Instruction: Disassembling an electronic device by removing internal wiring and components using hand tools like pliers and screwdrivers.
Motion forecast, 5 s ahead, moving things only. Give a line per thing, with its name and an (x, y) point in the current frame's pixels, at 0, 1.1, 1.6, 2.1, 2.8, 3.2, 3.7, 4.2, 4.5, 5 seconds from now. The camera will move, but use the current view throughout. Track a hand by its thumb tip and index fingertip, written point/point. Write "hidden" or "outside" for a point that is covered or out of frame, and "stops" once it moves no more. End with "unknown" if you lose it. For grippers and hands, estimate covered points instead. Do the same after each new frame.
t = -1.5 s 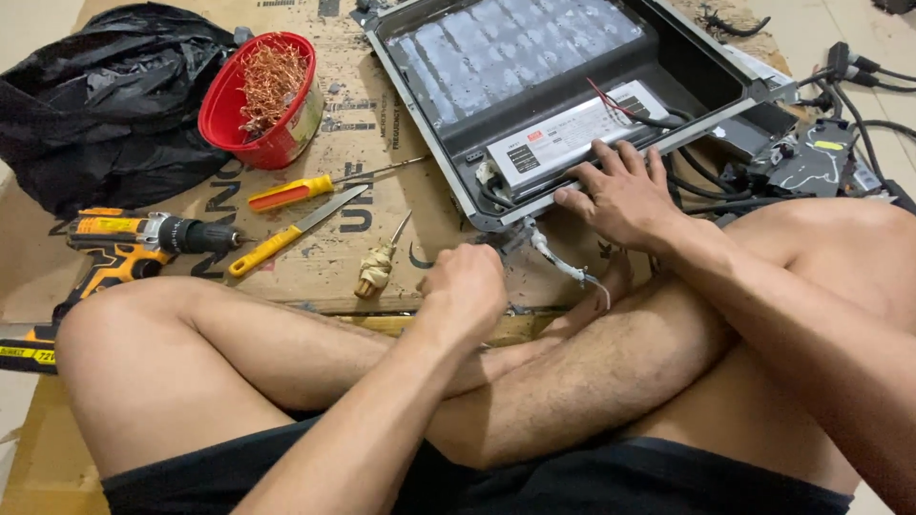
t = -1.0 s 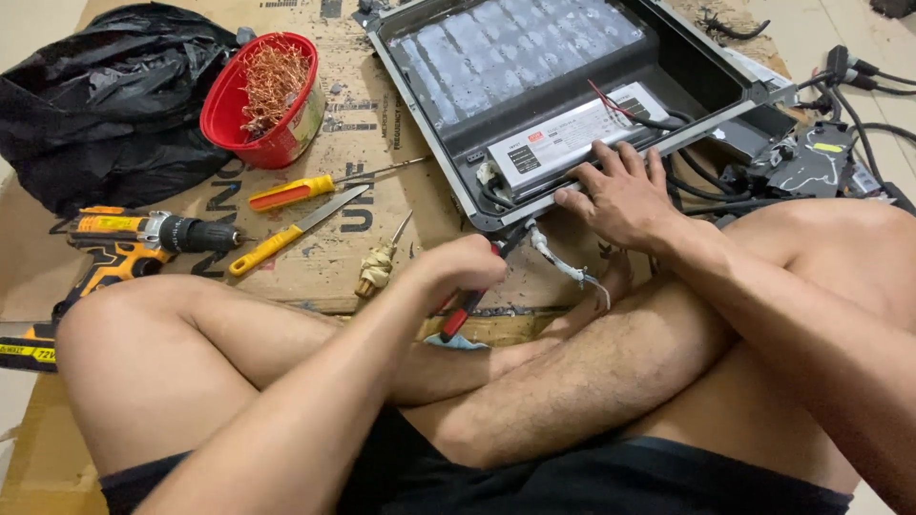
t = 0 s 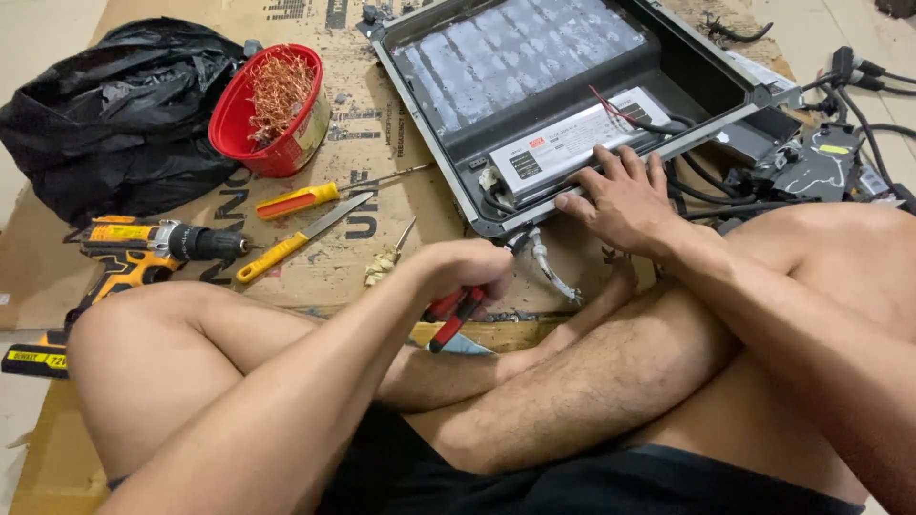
red and black pliers: (472, 293) (387, 312) stops
white-coated cable end: (548, 269) (538, 282) (539, 290) (512, 254) (507, 274) (507, 270) (499, 264) (496, 254) (489, 262) (500, 258)
left hand: (489, 296)/(488, 299) (513, 234)/(498, 211) (504, 239)/(491, 232) (481, 223)/(472, 222) (501, 257)/(497, 261) (504, 248)/(509, 270) (492, 240)/(511, 266) (504, 256)/(510, 299) (481, 255)/(500, 261) (521, 264)/(502, 274)
right hand: (558, 191)/(573, 185) (525, 231)/(536, 247) (520, 244)/(521, 282) (514, 265)/(510, 293) (522, 282)/(506, 290) (522, 280)/(502, 279) (512, 275)/(511, 282) (493, 229)/(491, 249) (488, 222)/(502, 254) (494, 225)/(493, 238)

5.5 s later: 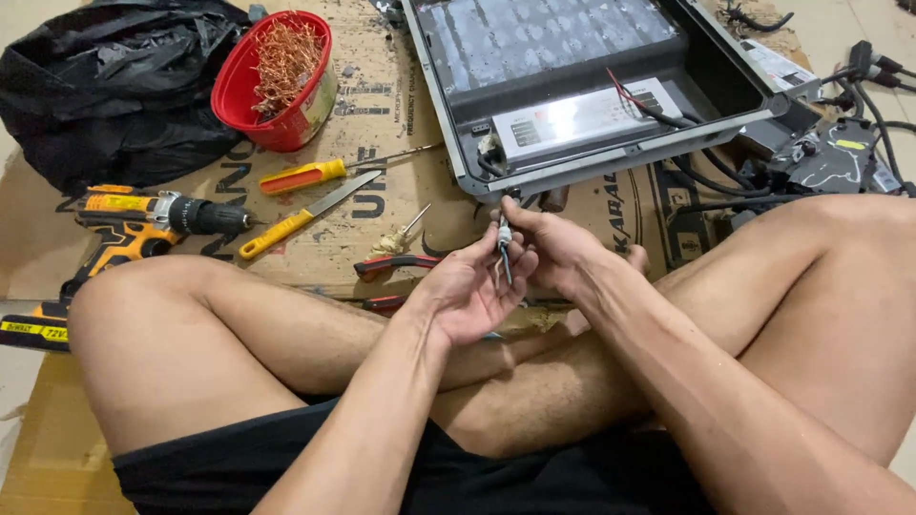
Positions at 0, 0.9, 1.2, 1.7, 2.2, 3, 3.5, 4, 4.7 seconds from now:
red and black pliers: (405, 276) (405, 276) (427, 263) (432, 249) (425, 259) (404, 243) (390, 286) stops
small screwdriver with tape-wrapped handle: (391, 243) (391, 243) (407, 233) hidden hidden hidden (392, 250) stops
white-coated cable end: (504, 235) (521, 235) (519, 252) (514, 260) (512, 258) (520, 260) (524, 242) (536, 224) (532, 226)
left hand: (495, 224)/(515, 236) (431, 235)/(409, 225) (434, 289)/(421, 258) (423, 277)/(420, 274) (436, 288)/(440, 285) (409, 266)/(398, 274) (517, 216)/(504, 236) (521, 241)/(527, 240) (431, 286)/(445, 277)
right hand: (506, 192)/(511, 224) (520, 234)/(509, 247) (520, 212)/(506, 252) (514, 218)/(518, 232) (518, 212)/(521, 230) (521, 251)/(509, 257) (513, 256)/(513, 267) (539, 271)/(544, 278) (535, 214)/(525, 227)

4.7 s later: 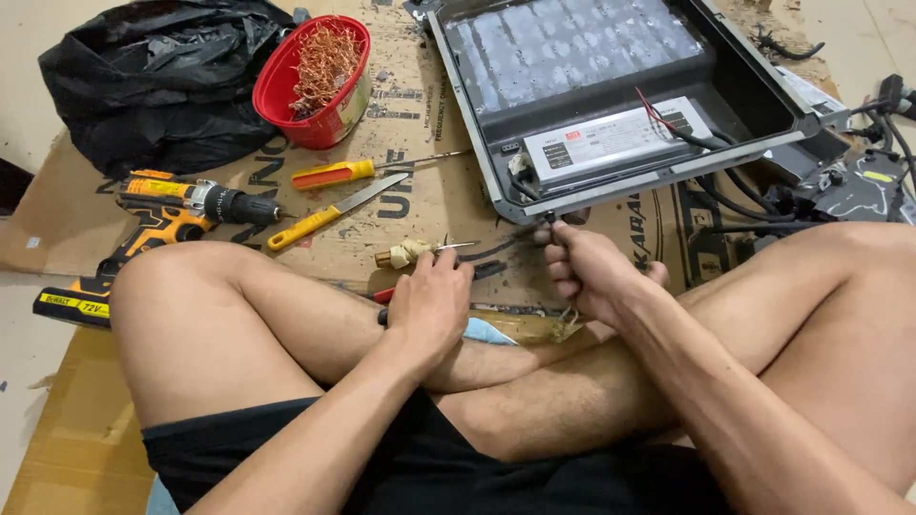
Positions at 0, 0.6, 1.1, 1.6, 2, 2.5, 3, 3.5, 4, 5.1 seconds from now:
white-coated cable end: (554, 236) hidden hidden (564, 243) (559, 228) (547, 221) (548, 213) (544, 218) (545, 228) (534, 252)
left hand: (450, 291)/(463, 282) (547, 230)/(532, 205) (539, 228)/(529, 225) (539, 222)/(531, 218) (519, 221)/(517, 217) (544, 210)/(524, 190) (537, 205)/(524, 193) (533, 200)/(520, 184) (528, 207)/(517, 190) (536, 223)/(531, 237)
right hand: (557, 224)/(547, 237) (573, 225)/(564, 245) (571, 226)/(567, 234) (565, 259)/(569, 261) (574, 229)/(571, 246) (551, 225)/(547, 242) (551, 219)/(549, 233) (541, 227)/(542, 236) (540, 232)/(543, 244) (533, 264)/(532, 261)

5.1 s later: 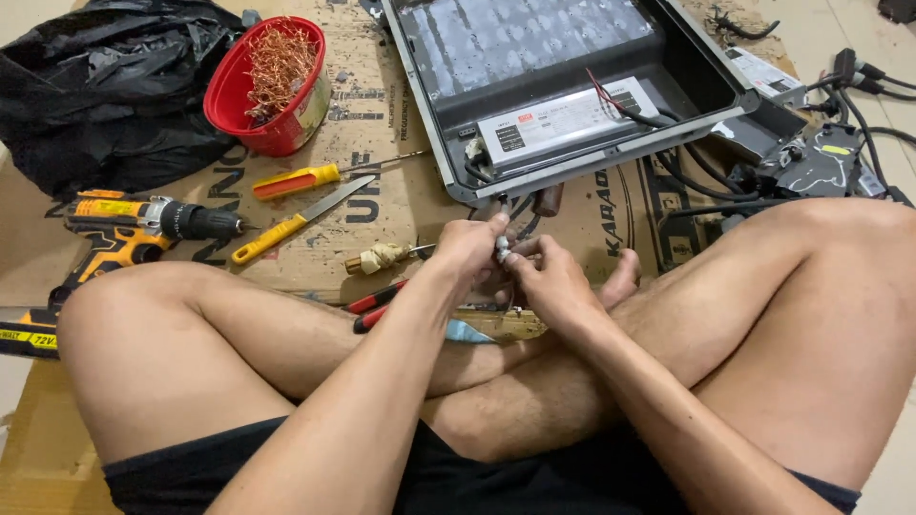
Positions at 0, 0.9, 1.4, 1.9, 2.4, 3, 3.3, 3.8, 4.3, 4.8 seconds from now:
red and black pliers: (381, 303) (381, 303) (381, 303) (381, 303) (381, 303) (424, 280) (420, 280) (461, 281) (502, 272) (532, 263)
white-coated cable end: (504, 249) (508, 250) (503, 253) (503, 249) (503, 241) (518, 243) (528, 236) (533, 235) (541, 232) (550, 220)
left hand: (506, 220)/(502, 234) (530, 281)/(514, 272) (510, 275)/(515, 278) (497, 268)/(506, 269) (496, 261)/(504, 266) (428, 305)/(430, 277) (413, 302)/(412, 284) (454, 312)/(459, 310) (499, 301)/(498, 302) (533, 298)/(518, 317)
right hand: (500, 261)/(502, 258) (502, 216)/(496, 226) (503, 239)/(498, 239) (500, 236)/(495, 233) (503, 254)/(504, 255) (517, 268)/(519, 272) (540, 251)/(527, 262) (553, 250)/(539, 261) (560, 249)/(545, 262) (524, 323)/(484, 302)

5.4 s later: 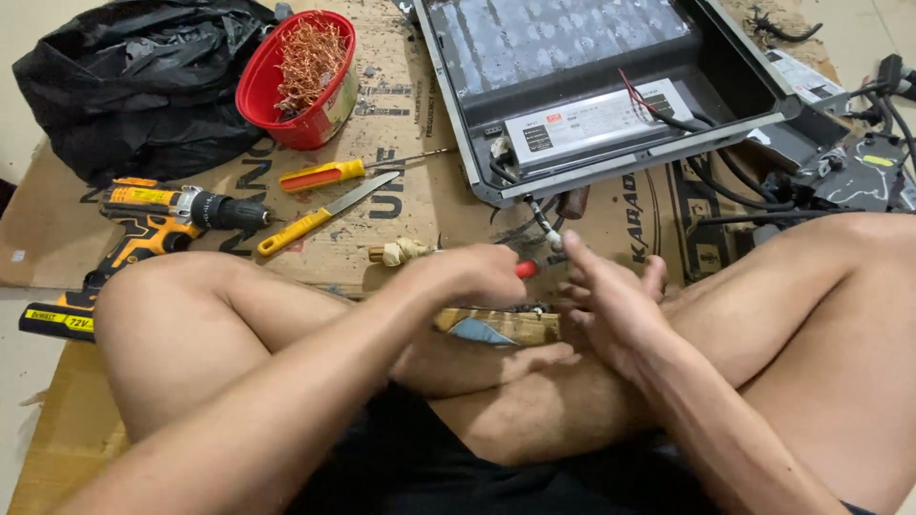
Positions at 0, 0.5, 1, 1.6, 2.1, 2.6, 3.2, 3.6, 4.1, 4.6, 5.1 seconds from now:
red and black pliers: (522, 269) (419, 232) (373, 225) (377, 241) (377, 241) (377, 241) (377, 241) (377, 241) (377, 241) (377, 241) (382, 232)
yellow-handled knife: (328, 212) (328, 212) (328, 212) (328, 211) (506, 258) (520, 264) (520, 271) (517, 242) (537, 263) (419, 177) (461, 259)
white-coated cable end: (552, 237) (545, 236) (529, 246) (527, 243) (532, 231) (536, 235) (537, 232) (546, 236) (541, 234) (552, 237) (558, 230)
left hand: (505, 299)/(501, 299) (408, 264)/(409, 261) (391, 230)/(369, 227) (341, 222)/(328, 208) (511, 265)/(507, 280) (529, 262)/(522, 283) (546, 266)/(526, 263) (527, 251)/(524, 280) (542, 268)/(536, 291) (425, 178)/(434, 203) (389, 270)/(356, 231)
right hand: (567, 231)/(652, 265) (604, 222)/(565, 244) (540, 261)/(545, 257) (535, 256)/(528, 260) (541, 256)/(539, 261) (546, 260)/(542, 268) (551, 254)/(544, 269) (555, 260)/(539, 263) (557, 264)/(549, 287) (558, 259)/(545, 279) (576, 235)/(552, 245)

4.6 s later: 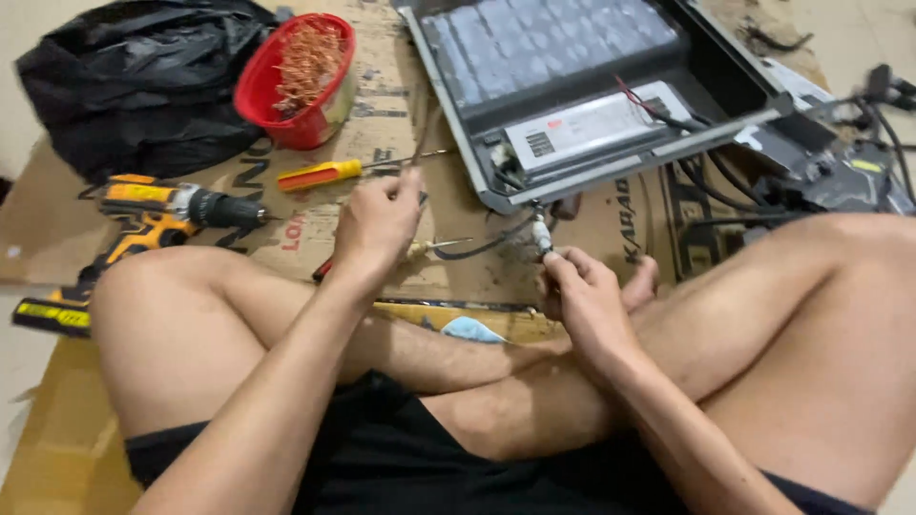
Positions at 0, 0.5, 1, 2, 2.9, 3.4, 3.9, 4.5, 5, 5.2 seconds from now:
red and black pliers: (329, 266) (373, 231) (369, 207) (474, 259) (524, 266) (539, 273) (536, 274) (570, 256) (574, 259) (586, 253)
yellow-handled knife: (408, 175) (454, 256) stops
white-coated cable end: (541, 233) (545, 226) (550, 224) (561, 225) (569, 220) (565, 218) (592, 212) stops
left hand: (414, 175)/(423, 200) (380, 269)/(347, 230) (359, 242)/(340, 199) (463, 292)/(481, 273) (514, 295)/(517, 298) (539, 288)/(544, 291) (555, 282)/(555, 302) (543, 327)/(542, 330) (556, 312)/(552, 323) (549, 325)/(563, 308)
right hand: (548, 255)/(535, 275) (564, 231)/(541, 241) (565, 232)/(552, 242) (588, 231)/(562, 241) (583, 229)/(565, 247) (586, 229)/(571, 248) (541, 230)/(513, 258) (505, 244)/(534, 280) (517, 261)/(544, 281) (537, 249)/(646, 252)

